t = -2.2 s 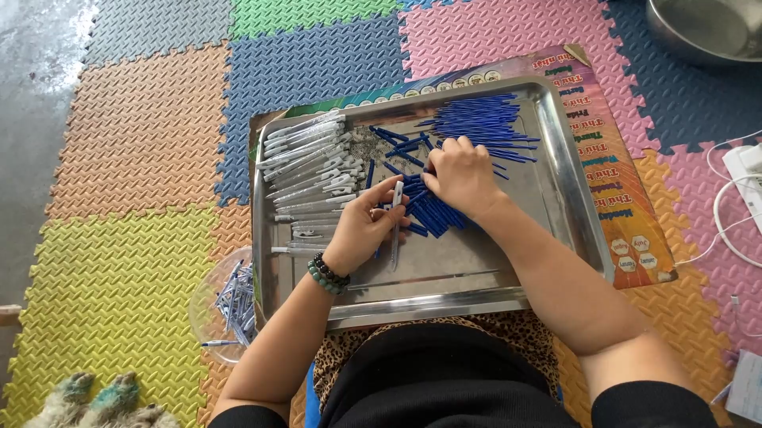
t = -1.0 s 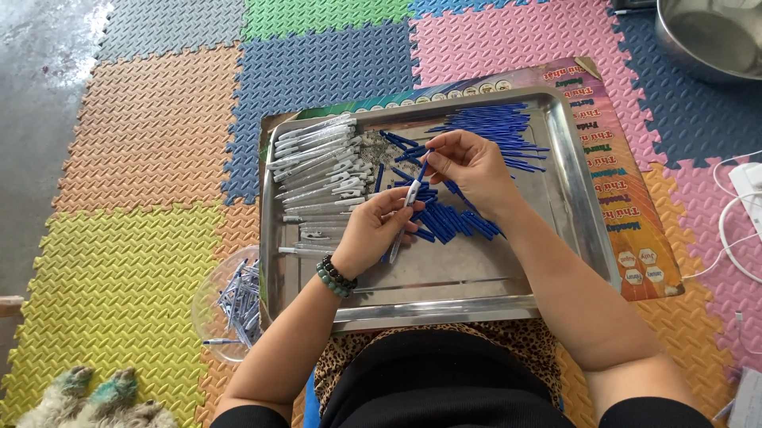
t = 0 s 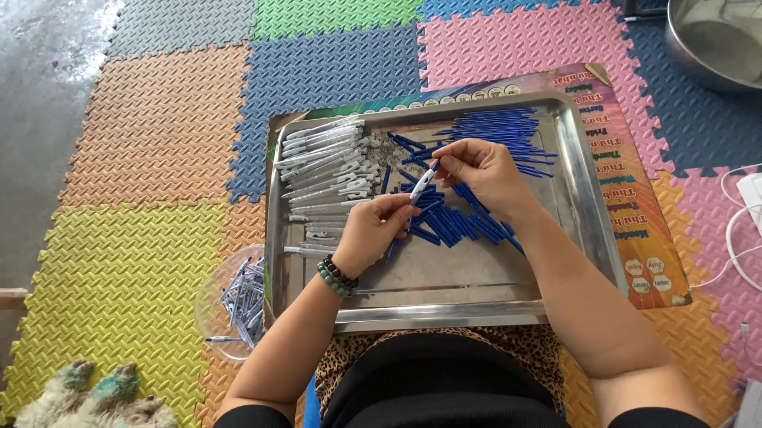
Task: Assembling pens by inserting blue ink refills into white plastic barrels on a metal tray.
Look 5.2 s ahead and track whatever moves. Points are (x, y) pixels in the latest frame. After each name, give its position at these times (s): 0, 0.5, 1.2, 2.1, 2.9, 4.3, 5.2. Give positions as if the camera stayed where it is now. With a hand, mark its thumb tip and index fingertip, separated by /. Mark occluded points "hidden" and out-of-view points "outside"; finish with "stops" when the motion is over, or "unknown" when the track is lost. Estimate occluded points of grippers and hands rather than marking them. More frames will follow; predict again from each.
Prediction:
white pen barrel: (410, 208) (409, 208) (412, 210) (381, 201) hidden hidden hidden
white pen barrel: hidden hidden hidden (340, 261) (329, 259) (421, 214) (416, 220)
left hand: (408, 210)/(413, 197) (408, 210)/(414, 200) (410, 209)/(418, 204) (381, 205)/(384, 189) (314, 262)/(321, 246) (428, 205)/(426, 177) (420, 207)/(420, 173)
right hand: (442, 159)/(437, 156) (436, 165)/(433, 166) (439, 168)/(436, 166) (437, 156)/(431, 144) (432, 173)/(437, 167) (438, 166)/(440, 154) (497, 164)/(497, 158)

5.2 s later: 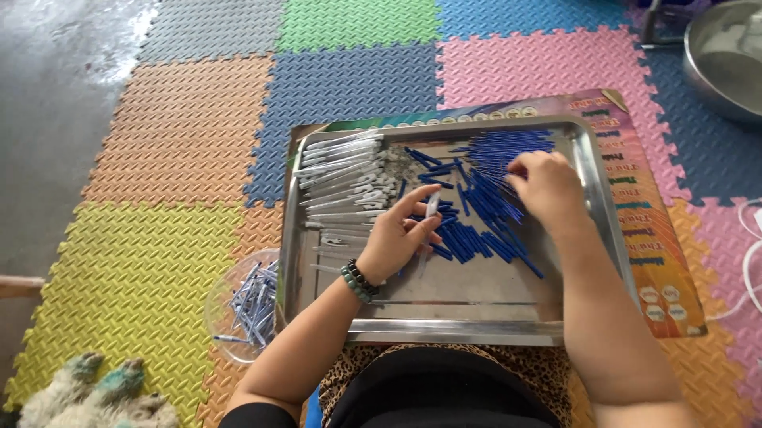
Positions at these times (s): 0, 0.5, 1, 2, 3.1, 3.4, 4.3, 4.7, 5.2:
short blue pen plunger: hidden hidden hidden hidden (458, 177) (453, 177) (441, 193) hidden hidden
blue ink refill: hidden hidden (513, 177) (450, 202) hidden hidden hidden hidden hidden
left hand: (433, 219)/(434, 186) (427, 220)/(426, 183) (425, 219)/(423, 183) (436, 237)/(444, 202) (427, 228)/(428, 180) (431, 229)/(432, 187) (429, 224)/(434, 201) (420, 227)/(427, 213) (419, 228)/(426, 216)
right hand: (511, 179)/(511, 173) (526, 183)/(524, 182) (514, 175)/(509, 169) (459, 183)/(453, 184) (453, 170)/(453, 152) (457, 164)/(461, 153) (445, 184)/(446, 181) (459, 171)/(459, 174) (455, 179)/(456, 184)

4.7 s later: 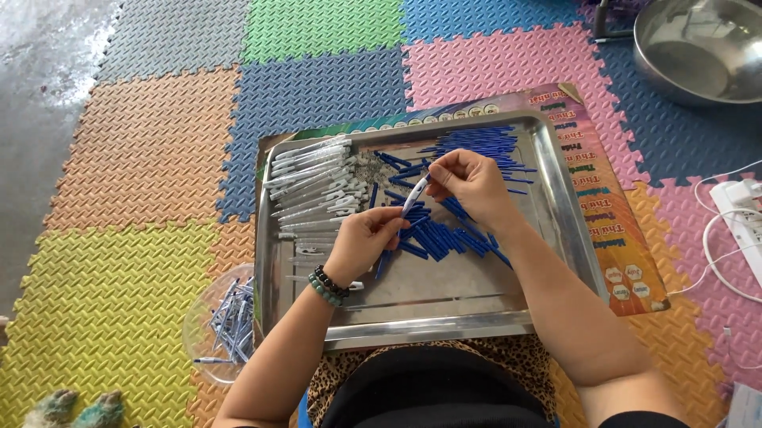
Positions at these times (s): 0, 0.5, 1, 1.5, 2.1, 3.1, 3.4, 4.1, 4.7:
white pen barrel: (404, 214) (402, 217) (280, 204) hidden hidden hidden hidden hidden hidden
white pen barrel: (325, 281) (325, 281) (325, 281) (325, 281) (329, 266) (390, 219) (393, 221) (396, 228) (402, 238)
blue ink refill: hidden hidden hidden hidden hidden hidden (483, 174) (427, 182) (414, 206)
left hand: (398, 225)/(403, 211) (396, 226)/(402, 214) (275, 214)/(276, 191) (196, 308)/(182, 292) (343, 267)/(349, 258) (398, 215)/(393, 194) (397, 220)/(386, 181) (403, 227)/(400, 195) (407, 236)/(410, 203)
right hand: (431, 167)/(432, 170) (428, 175)/(429, 180) (435, 170)/(435, 169) (413, 189)/(411, 189) (426, 183)/(417, 169) (444, 164)/(438, 159) (491, 175)/(486, 175) (425, 175)/(425, 175) (421, 190)/(406, 191)

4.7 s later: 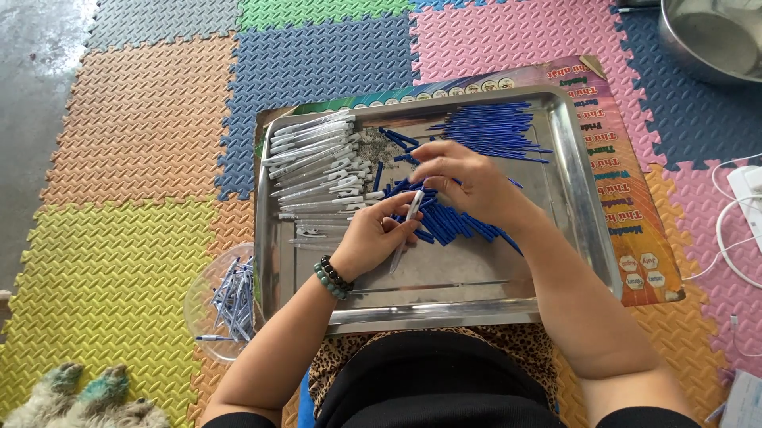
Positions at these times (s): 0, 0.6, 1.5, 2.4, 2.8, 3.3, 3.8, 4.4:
white pen barrel: (406, 231) (399, 221) (409, 227) (408, 227) (407, 226) (400, 224) (403, 211) (270, 214)
left hand: (411, 226)/(415, 192) (401, 216)/(391, 168) (413, 226)/(415, 189) (413, 226)/(416, 187) (411, 223)/(414, 188) (408, 216)/(409, 189) (402, 214)/(407, 203) (290, 207)/(296, 188)
right hand: (427, 180)/(412, 180) (423, 177)/(425, 175) (428, 161)/(427, 146) (433, 158)/(431, 145) (430, 162)/(426, 155) (421, 180)/(416, 178) (431, 165)/(429, 167) (424, 166)/(426, 167)

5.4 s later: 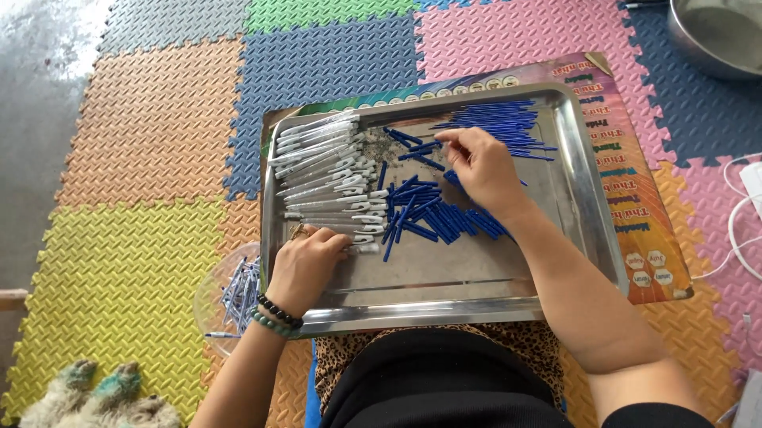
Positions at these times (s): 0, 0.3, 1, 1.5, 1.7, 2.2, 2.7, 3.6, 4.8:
white pen barrel: (341, 246) (387, 208) (406, 201) (400, 200) (399, 202) (400, 205) (407, 211) stops
blue ink refill: hidden hidden hidden hidden (494, 162) (456, 153) (437, 169) hidden hidden
left hand: (344, 254)/(344, 246) (384, 217)/(392, 199) (410, 200)/(413, 186) (396, 193)/(400, 178) (400, 198)/(401, 177) (400, 201)/(406, 182) (406, 211)/(418, 193) (403, 206)/(411, 181) (404, 211)/(414, 186)
right hand: (442, 148)/(442, 150) (446, 141)/(451, 127) (427, 163)/(428, 158) (491, 165)/(488, 162) (492, 168)/(491, 167) (451, 151)/(442, 152) (438, 167)/(428, 169) (443, 151)/(443, 126) (444, 147)/(438, 135)

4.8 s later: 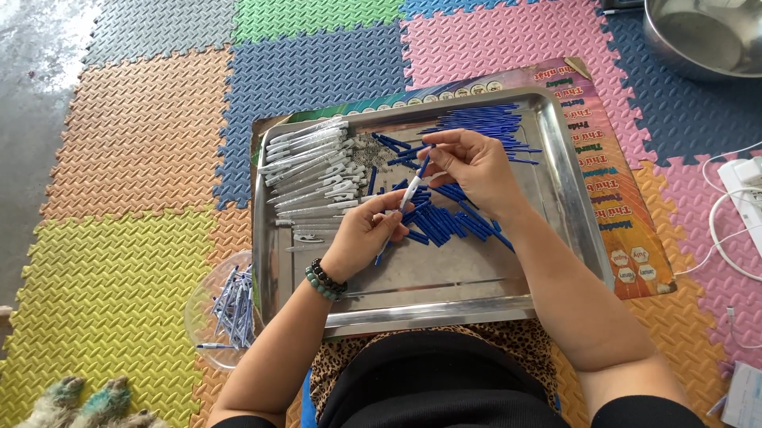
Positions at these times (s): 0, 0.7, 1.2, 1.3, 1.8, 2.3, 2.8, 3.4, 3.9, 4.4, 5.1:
white pen barrel: (399, 215) (398, 216) (398, 216) (398, 216) (398, 218) (385, 209) (197, 278) hidden hidden hidden hidden
white pen barrel: hidden hidden hidden hidden hidden hidden hidden hidden (321, 193) (383, 211) (397, 215)
left hand: (396, 215)/(405, 190) (396, 214)/(406, 191) (397, 215)/(406, 192) (396, 215)/(405, 193) (397, 216)/(404, 195) (384, 207)/(388, 184) (199, 282)/(194, 267) (326, 221)/(338, 207) (344, 193)/(348, 183) (388, 196)/(390, 177) (398, 201)/(401, 184)
right hand: (432, 151)/(427, 139) (435, 152)/(432, 144) (427, 165)/(425, 159) (428, 165)/(424, 161) (422, 176)/(420, 174) (425, 159)/(422, 157) (420, 171)/(428, 171) (429, 167)/(424, 160) (427, 174)/(424, 159) (429, 162)/(421, 152) (414, 182)/(409, 175)

